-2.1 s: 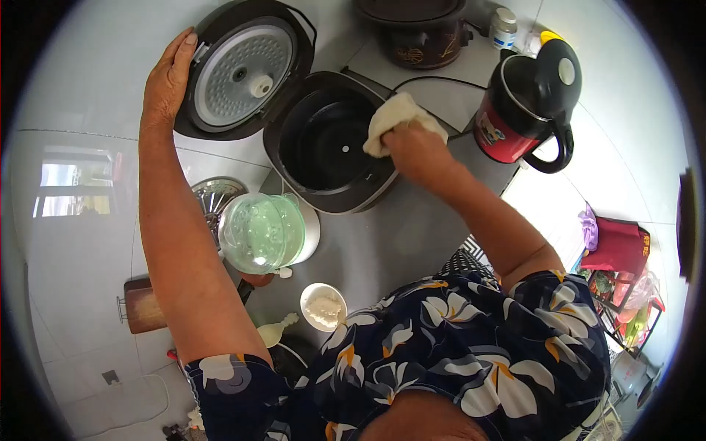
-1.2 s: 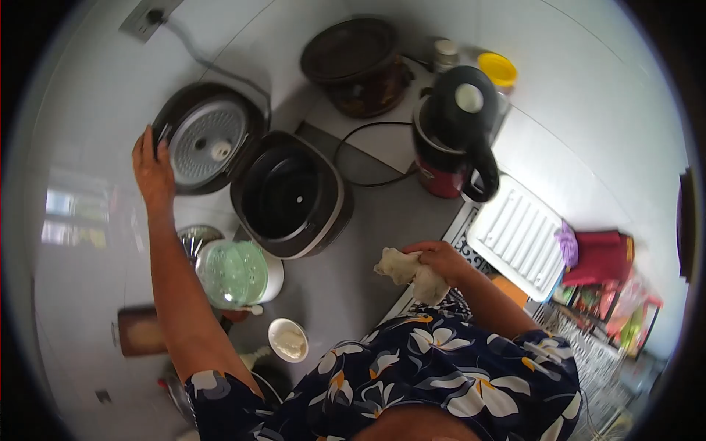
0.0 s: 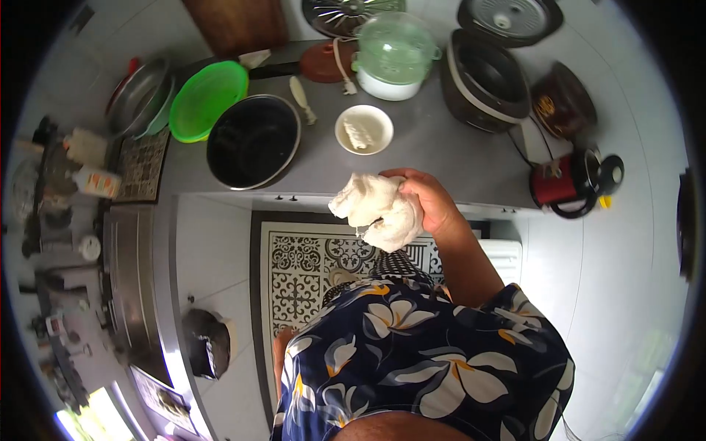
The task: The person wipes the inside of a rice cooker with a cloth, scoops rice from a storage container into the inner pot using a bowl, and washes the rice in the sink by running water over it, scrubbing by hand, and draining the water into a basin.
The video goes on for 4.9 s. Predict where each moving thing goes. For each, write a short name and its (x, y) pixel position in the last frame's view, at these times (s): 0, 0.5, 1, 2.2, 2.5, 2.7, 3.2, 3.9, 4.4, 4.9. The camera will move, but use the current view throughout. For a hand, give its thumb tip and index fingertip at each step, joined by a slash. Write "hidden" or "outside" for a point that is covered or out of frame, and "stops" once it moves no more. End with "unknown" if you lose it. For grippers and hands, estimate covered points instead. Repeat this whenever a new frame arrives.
off-white cloth: (378, 209) (465, 143) (437, 142) (443, 148) stops
black rice cooker inner pot: (254, 142) (254, 142) (254, 142) (254, 142) (261, 142) (264, 144) (257, 221) (345, 294) (417, 306) (439, 277)
left hand: (295, 333)/(293, 329) (302, 311)/(302, 309) (337, 320)/(333, 320) (278, 374)/(282, 371) (262, 330)/(262, 330) (244, 308)/(244, 306) (212, 272)/(220, 268) (320, 329)/(325, 323) (401, 341)/(404, 341) (432, 297)/(429, 302)
right hand: (403, 188)/(383, 177) (498, 131)/(483, 110) (428, 175)/(424, 157) (274, 178)/(301, 182) (266, 165)/(276, 173) (270, 171)/(273, 171) (263, 263)/(265, 256) (345, 345)/(356, 334) (447, 378)/(439, 369) (457, 377)/(451, 373)

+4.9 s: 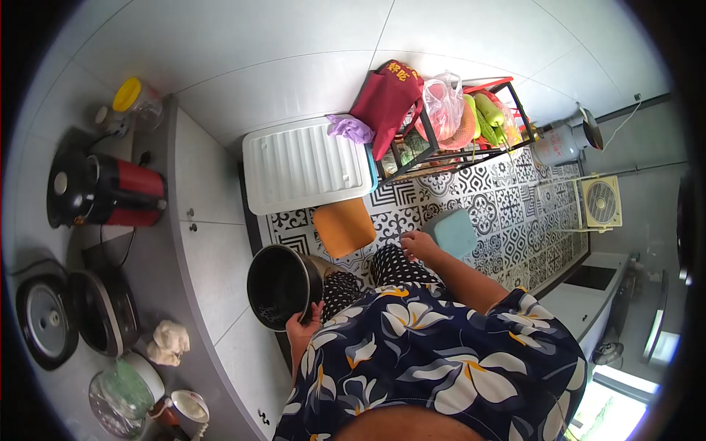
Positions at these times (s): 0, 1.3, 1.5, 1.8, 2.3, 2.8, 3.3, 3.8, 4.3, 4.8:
black rice cooker inner pot: (284, 288) (342, 274) (345, 275) (341, 268) (328, 265) (306, 269) (303, 257) (302, 270) stops
purple rubber gloves: (350, 128) (347, 129) (348, 129) (360, 131) (390, 124) (480, 106) (460, 58) (411, 74) (420, 70) (412, 66)
left hand: (301, 311)/(309, 306) (356, 285)/(358, 283) (357, 288)/(362, 287) (361, 287)/(359, 284) (348, 292)/(349, 296) (324, 296)/(323, 297) (321, 293)/(318, 294) (326, 296)/(323, 295) (328, 298)/(324, 296) (335, 296)/(330, 293)
right hand: (400, 241)/(398, 242) (355, 142)/(369, 131) (361, 140)/(367, 138) (368, 133)/(366, 136) (401, 118)/(392, 121) (507, 98)/(490, 90) (490, 44)/(473, 38) (443, 49)/(439, 55) (446, 49)/(445, 52) (436, 45)/(425, 46)

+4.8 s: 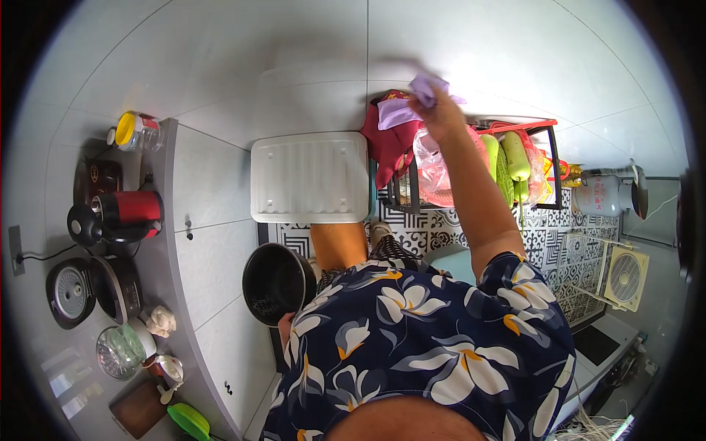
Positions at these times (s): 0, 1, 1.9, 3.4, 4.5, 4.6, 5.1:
black rice cooker inner pot: (278, 284) (292, 300) (290, 304) (293, 261) stops
purple rubber gloves: (410, 103) (396, 117) stops
white ribbed storage box lid: (309, 176) (310, 180) (259, 177) (259, 208) stops
small white scooping bowl: hidden hidden (281, 181) (326, 181) hidden hidden (303, 201)
left hand: (298, 318)/(296, 313) (296, 326)/(301, 320) (295, 331)/(301, 326) (302, 270)/(306, 268) stops
right hand: (434, 84)/(422, 83) (367, 207)/(375, 205) (262, 213)/(268, 210) (323, 183)/(333, 176) (302, 184)/(299, 172) (304, 192)/(301, 181) (306, 200)/(306, 200)

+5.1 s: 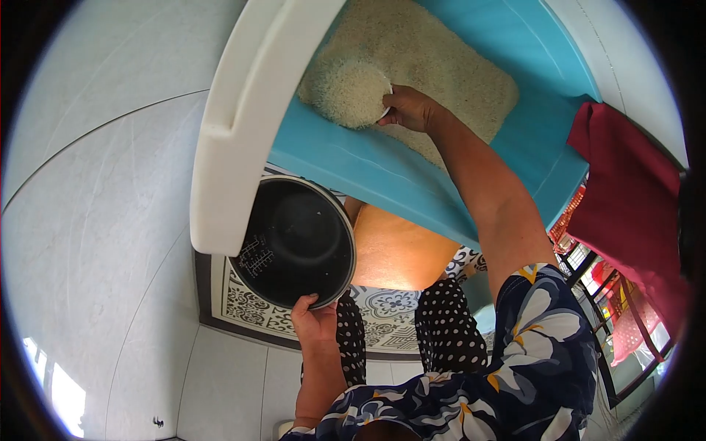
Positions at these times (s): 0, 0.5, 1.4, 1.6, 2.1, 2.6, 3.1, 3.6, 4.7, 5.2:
black rice cooker inner pot: (291, 243) (292, 244) (291, 245) (291, 245) (292, 246) (312, 313) (322, 311) (337, 296) (474, 407) (527, 436)
small white scooping bowl: (357, 94) (404, 99) (419, 101) (421, 102) (441, 113) (521, 214) (447, 104) (376, 105) outside hidden
left hand: (315, 298)/(306, 272) (319, 300)/(310, 275) (319, 300)/(313, 278) (319, 300)/(312, 278) (319, 300)/(311, 277) (332, 370)/(322, 342) (334, 359)/(324, 333) (342, 348)/(335, 320) outside/(431, 428) outside
right hand: (377, 102)/(369, 97) (419, 113)/(413, 104) (432, 114)/(429, 105) (436, 116)/(432, 111) (459, 133)/(453, 123) (550, 266)/(536, 237) (467, 125)/(462, 108) (395, 110)/(391, 90) unknown

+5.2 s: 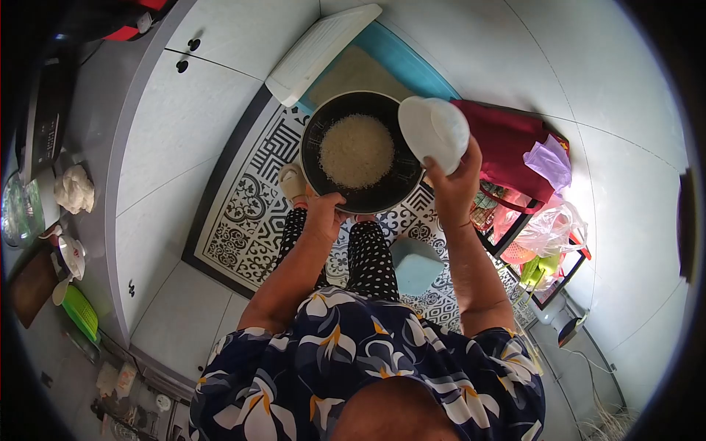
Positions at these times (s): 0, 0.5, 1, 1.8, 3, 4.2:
black rice cooker inner pot: (362, 152) (311, 174) (267, 199) (251, 203) (273, 210) (251, 207)
white ribbed storage box lid: (318, 53) (318, 53) (316, 47) (304, 71) (372, 97) (369, 91)
small white scooping bowl: (434, 132) (407, 100) (357, 91) hidden hidden hidden
left hand: (342, 196)/(344, 184) (296, 218)/(300, 206) (262, 244)/(265, 232) (251, 246)/(252, 237) (260, 257)/(267, 248) (248, 248)/(252, 238)
right hand: (430, 159)/(460, 134) (426, 113)/(423, 120) (311, 75)/(324, 83) (331, 84)/(333, 80) (399, 200)/(396, 201) (342, 128)/(335, 137)

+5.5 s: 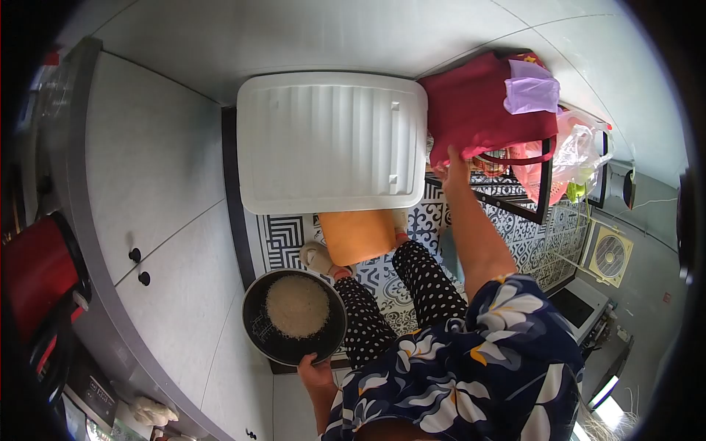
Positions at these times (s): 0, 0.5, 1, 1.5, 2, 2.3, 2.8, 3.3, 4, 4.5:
black rice cooker inner pot: (295, 318) (310, 317) (319, 308) (314, 307) (311, 299) (317, 299) (322, 310) (319, 325) (297, 373) (371, 422)
white ribbed storage box lid: (332, 142) (332, 142) (332, 142) (323, 142) (315, 144) stops
dark red tote bag: (482, 108) (493, 99) (473, 109) (473, 109) (473, 109) (473, 109) (475, 98) (485, 110) (463, 110) (463, 110)
left hand: (315, 355)/(307, 341) (332, 359)/(332, 352) (335, 349)/(335, 341) (325, 346)/(320, 334) (324, 338)/(315, 323) (331, 342)/(322, 325) (342, 356)/(339, 347) (335, 371)/(334, 359) (329, 409)/(327, 397) (410, 426)/(399, 413)
right hand: (450, 147)/(452, 151) (497, 118)/(495, 118) (418, 186)/(419, 197) (419, 169)/(408, 171) (401, 166)/(396, 174) (399, 173)/(412, 169) (459, 112)/(457, 117) (479, 144)/(481, 147) (458, 219)/(460, 216) (508, 233)/(509, 227)

